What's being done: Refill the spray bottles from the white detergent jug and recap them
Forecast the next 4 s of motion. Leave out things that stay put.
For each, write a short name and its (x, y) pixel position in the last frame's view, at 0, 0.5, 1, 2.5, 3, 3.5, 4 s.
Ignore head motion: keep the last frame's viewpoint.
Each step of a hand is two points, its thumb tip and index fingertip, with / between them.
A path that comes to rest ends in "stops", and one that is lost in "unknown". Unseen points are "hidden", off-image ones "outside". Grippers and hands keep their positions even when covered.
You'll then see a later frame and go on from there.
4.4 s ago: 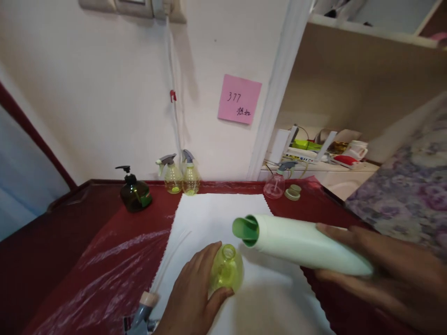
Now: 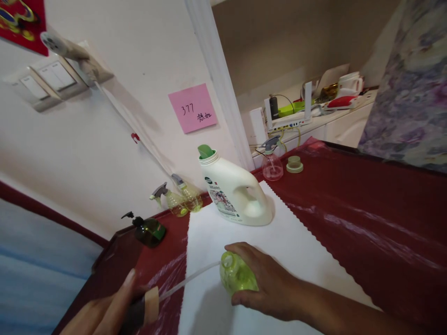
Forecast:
grey spray head with pink collar and tube: hidden (216, 258) (221, 254) (226, 255) stops
right hand: (233, 310)/(225, 248) (232, 311)/(223, 246) (231, 310)/(223, 247) (223, 281)/(221, 258) (220, 272)/(221, 251) stops

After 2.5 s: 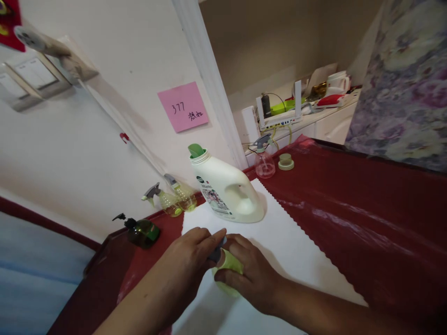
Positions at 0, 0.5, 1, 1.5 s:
right hand: (214, 279)/(211, 257) (211, 271)/(212, 250) stops

